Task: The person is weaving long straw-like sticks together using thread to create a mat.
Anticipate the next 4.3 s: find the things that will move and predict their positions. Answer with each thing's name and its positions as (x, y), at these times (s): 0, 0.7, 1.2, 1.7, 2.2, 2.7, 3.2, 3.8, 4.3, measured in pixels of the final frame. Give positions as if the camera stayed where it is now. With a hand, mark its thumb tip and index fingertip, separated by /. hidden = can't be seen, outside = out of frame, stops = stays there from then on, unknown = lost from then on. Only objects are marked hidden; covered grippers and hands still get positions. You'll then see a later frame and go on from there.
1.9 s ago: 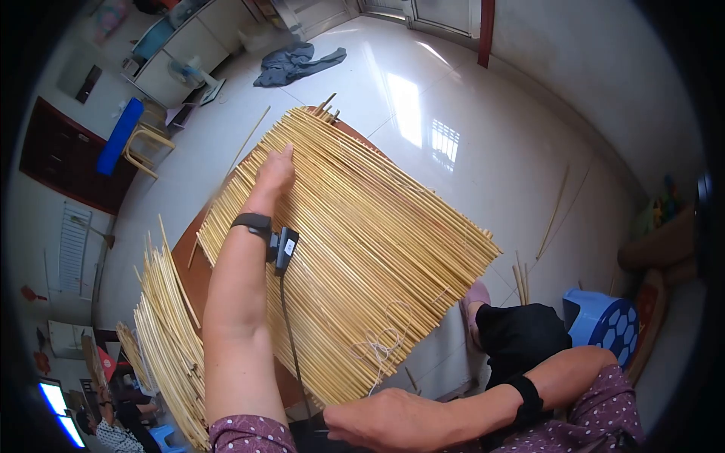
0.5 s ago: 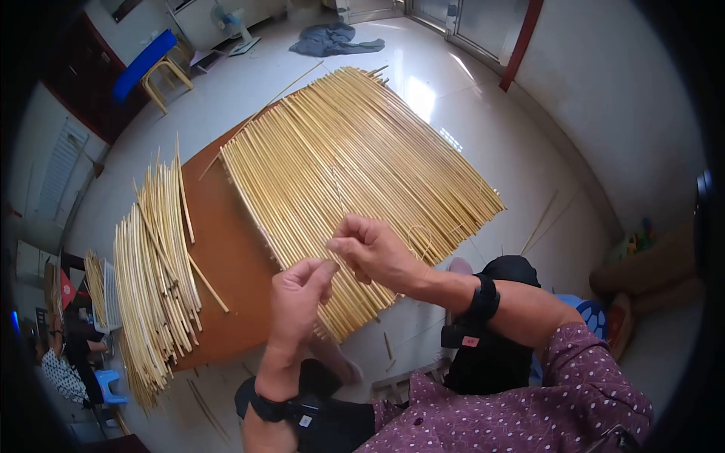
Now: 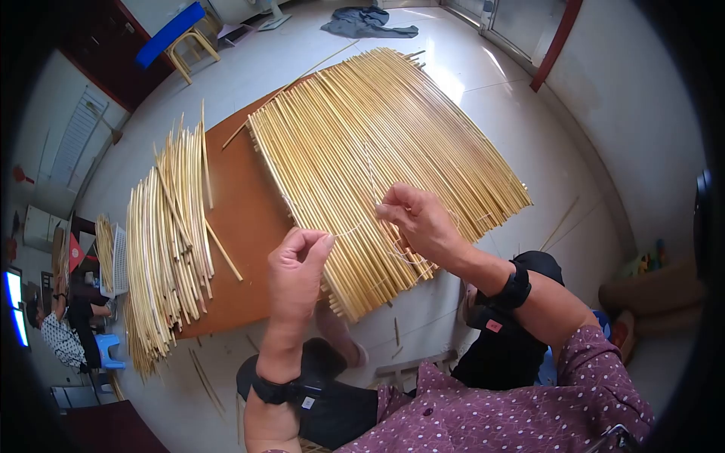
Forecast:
white thread: (401, 249) (441, 225) (442, 223) (439, 209) (409, 221) (421, 222) (417, 221) stops
thin metal needle: hidden hidden hidden (337, 229) (382, 238) (408, 261) (393, 254) (389, 247) (389, 245)
left hand: (328, 239)/(328, 241) (357, 255)/(357, 249) (356, 253)/(354, 253) (335, 242)/(335, 243) (376, 250)/(376, 251) (400, 263)/(405, 269) (386, 254)/(390, 261) (382, 251)/(384, 258) (382, 250)/(384, 257)
right hand: (381, 205)/(387, 214) (368, 249)/(369, 241) (366, 254)/(362, 242) (385, 265)/(389, 266) (488, 385)/(470, 392) (457, 394)/(436, 400) (445, 398)/(423, 404) (449, 398)/(418, 413) (460, 393)/(419, 411)

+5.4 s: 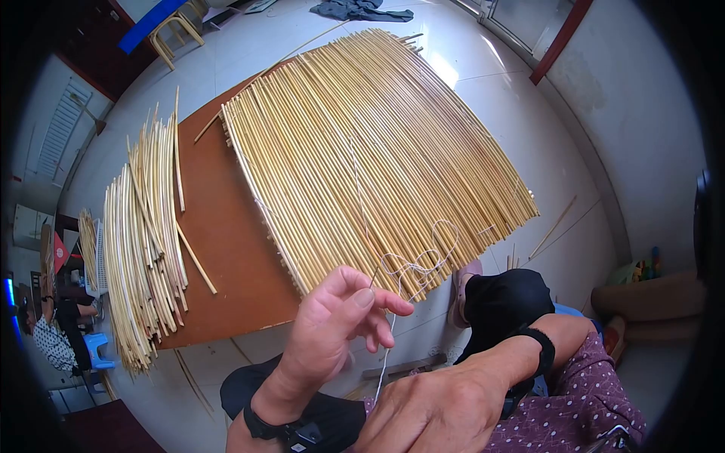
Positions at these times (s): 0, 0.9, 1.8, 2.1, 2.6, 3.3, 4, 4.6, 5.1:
white thread: (412, 266) hidden hidden (408, 292) (456, 261) (472, 256) (452, 258) (449, 261) (482, 258)
thin metal needle: (373, 279) (341, 265) (334, 283) (329, 278) (362, 270) (367, 265) hidden hidden hidden
left hand: (365, 286)/(368, 293) (337, 279)/(345, 278) (330, 298)/(340, 291) (322, 293)/(331, 290) (359, 278)/(361, 283) (364, 272)/(363, 277) unknown
right hand: outside (381, 269)/(379, 275) (372, 279)/(366, 276) (407, 419)/(411, 420) outside outside outside outside outside

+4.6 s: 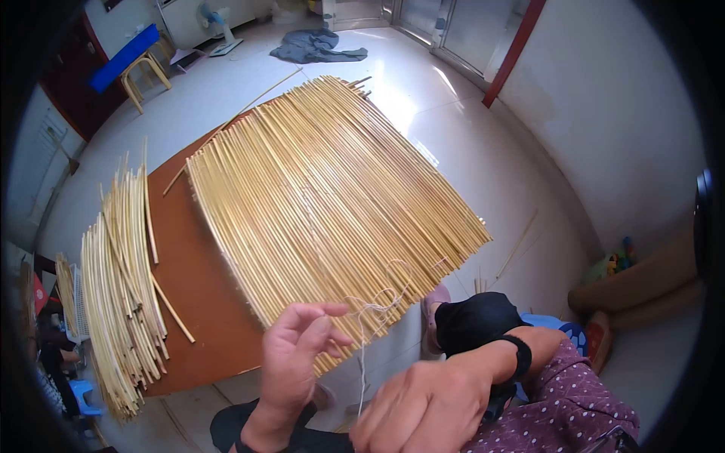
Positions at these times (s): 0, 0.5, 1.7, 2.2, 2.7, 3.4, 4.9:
white thread: (375, 305) (415, 297) (460, 281) (455, 276) (456, 280) (383, 309) (394, 285)
left hand: (321, 317)/(324, 318) (382, 284)/(377, 282) (399, 240)/(399, 226) (385, 230)/(387, 222) (388, 223)/(389, 207) (582, 450)/(594, 445) (293, 325)/(296, 288)
right hand: outside outside outside/(402, 450) outside/(389, 451) outside outside (320, 309)/(316, 321)

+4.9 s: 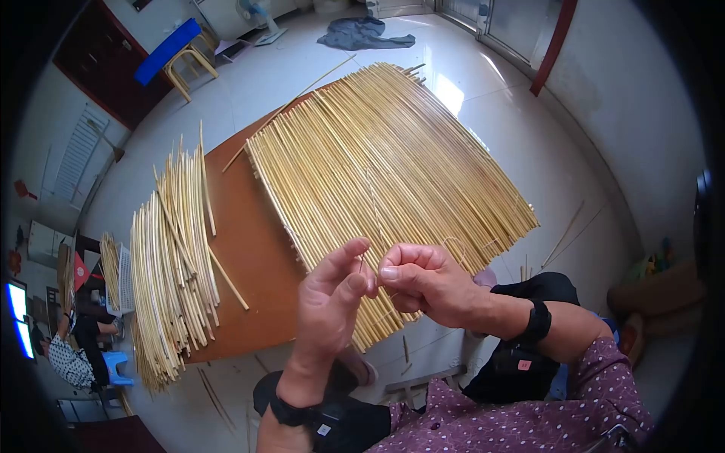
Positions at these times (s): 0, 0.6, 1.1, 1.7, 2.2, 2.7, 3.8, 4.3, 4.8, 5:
white thread: (455, 248) (451, 252) (449, 252) (418, 282) (396, 287) (418, 295) (444, 253) (441, 250) stops
thin metal needle: (361, 264) (358, 283) (334, 272) (269, 258) (286, 252) (391, 260) hidden hidden (380, 308) (379, 301)
left hand: (361, 282)/(365, 249) (348, 280)/(351, 280) (337, 284)/(343, 262) (276, 269)/(279, 262) (287, 264)/(292, 255) (387, 275)/(388, 268) (375, 300)/(363, 300) (366, 291)/(363, 291) (331, 282)/(338, 277) (357, 291)/(363, 282)
right hand: (388, 268)/(383, 280) (373, 270)/(368, 286) (370, 280)/(368, 282) (397, 383)/(398, 385) (449, 410)/(437, 416) (402, 251)/(396, 257) (372, 299)/(374, 292) (374, 294)/(378, 289) (381, 293)/(384, 290) (383, 290)/(388, 288)

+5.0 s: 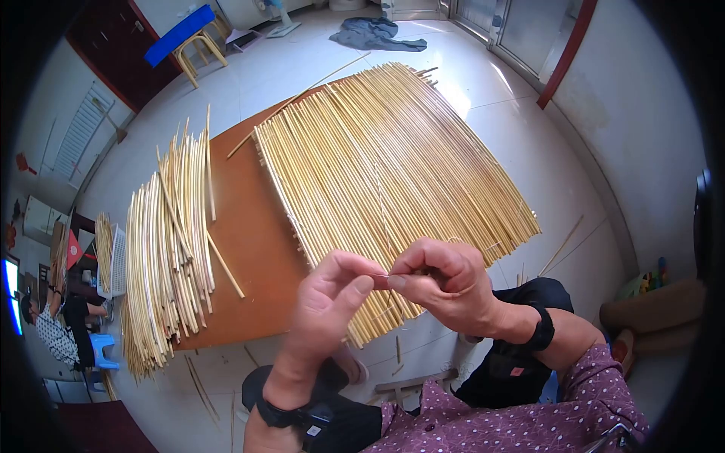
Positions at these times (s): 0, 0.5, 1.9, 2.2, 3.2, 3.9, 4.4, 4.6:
white thread: (455, 239) (402, 304) (461, 245) stops
thin metal needle: (388, 291) (386, 274) hidden (382, 279) (383, 280) (383, 282) hidden hidden
left hand: (366, 280)/(372, 271) (386, 290)/(392, 280) unknown
right hand: (394, 279)/(399, 278) (397, 279)/(406, 275) (401, 290)/(413, 290) (398, 289)/(412, 289) (400, 291)/(413, 288) (398, 291)/(408, 286) (397, 289)/(404, 283) unknown

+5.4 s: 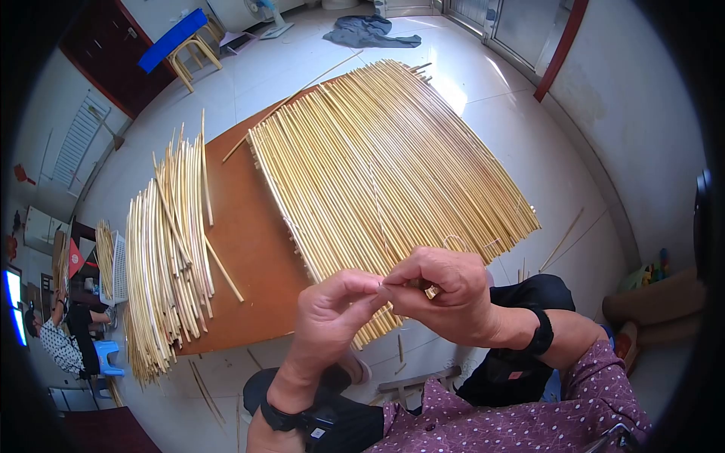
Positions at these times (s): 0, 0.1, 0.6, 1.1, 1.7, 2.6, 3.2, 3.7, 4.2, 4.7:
right hand: (387, 288)/(393, 282) (386, 289)/(393, 281) (385, 291)/(389, 280) (382, 289)/(388, 282) (377, 296)/(380, 294) (372, 299)/(377, 298) (375, 302)/(378, 297) (375, 292)/(374, 292) stops

